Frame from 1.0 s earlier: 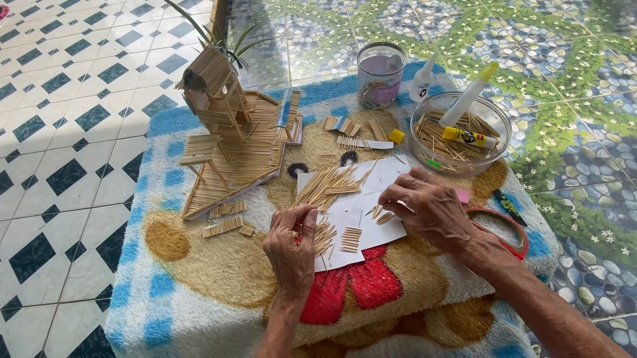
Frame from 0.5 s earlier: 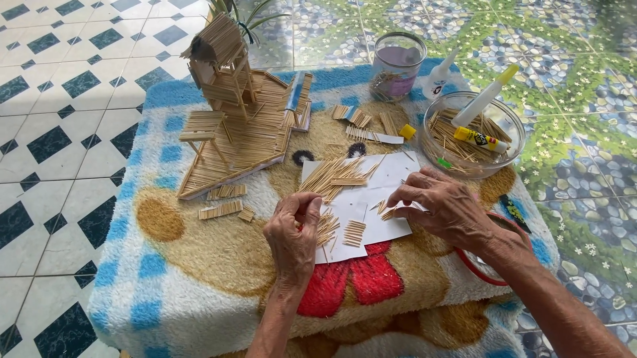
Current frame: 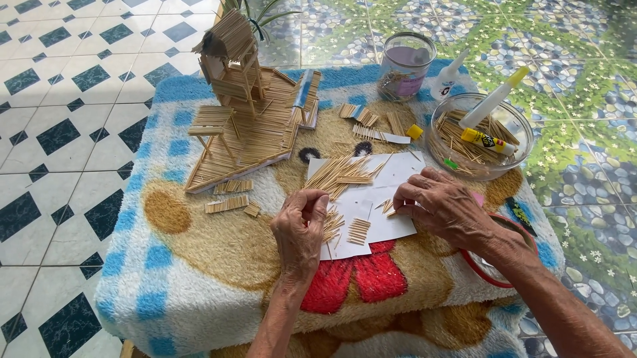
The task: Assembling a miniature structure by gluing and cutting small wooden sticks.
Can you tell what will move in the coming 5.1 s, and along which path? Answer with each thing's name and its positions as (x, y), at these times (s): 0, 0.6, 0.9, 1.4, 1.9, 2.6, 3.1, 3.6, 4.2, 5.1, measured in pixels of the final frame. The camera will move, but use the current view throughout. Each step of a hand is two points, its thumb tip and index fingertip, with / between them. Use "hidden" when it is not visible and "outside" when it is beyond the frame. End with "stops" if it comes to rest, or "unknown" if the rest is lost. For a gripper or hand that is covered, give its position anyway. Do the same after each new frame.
short wooden stick piece: (389, 206) (389, 206) (383, 206) (342, 196) (337, 197) (335, 193) (333, 193) (333, 195) hidden hidden
left hand: (326, 195)/(326, 199) (324, 195)/(326, 199) (333, 199)/(334, 199) (343, 203)/(345, 201) (344, 201)/(339, 200) (344, 200)/(341, 200) (344, 199)/(339, 199) (337, 207)/(335, 200) (320, 212)/(317, 212) (321, 193)/(320, 196)
right hand: (394, 208)/(404, 204) (395, 206)/(402, 201) (389, 201)/(396, 201) (343, 199)/(345, 192) (340, 197)/(343, 195) (340, 193)/(343, 193) (341, 189)/(340, 192) (338, 198)/(343, 197) (330, 204)/(335, 206) (409, 202)/(409, 203)

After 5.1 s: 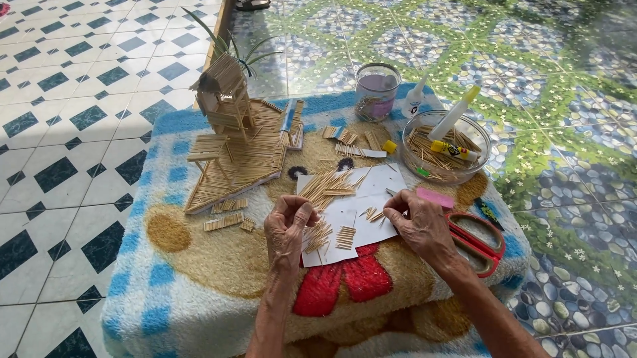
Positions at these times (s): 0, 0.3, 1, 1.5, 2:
left hand: (309, 204)/(308, 207) (307, 201)/(306, 205) (310, 201)/(308, 202) (289, 240)/(288, 233) (281, 246)/(277, 240)
right hand: (388, 208)/(389, 210) (386, 277)/(373, 279) outside/(391, 348) (335, 223)/(332, 219) (311, 226)/(311, 221)

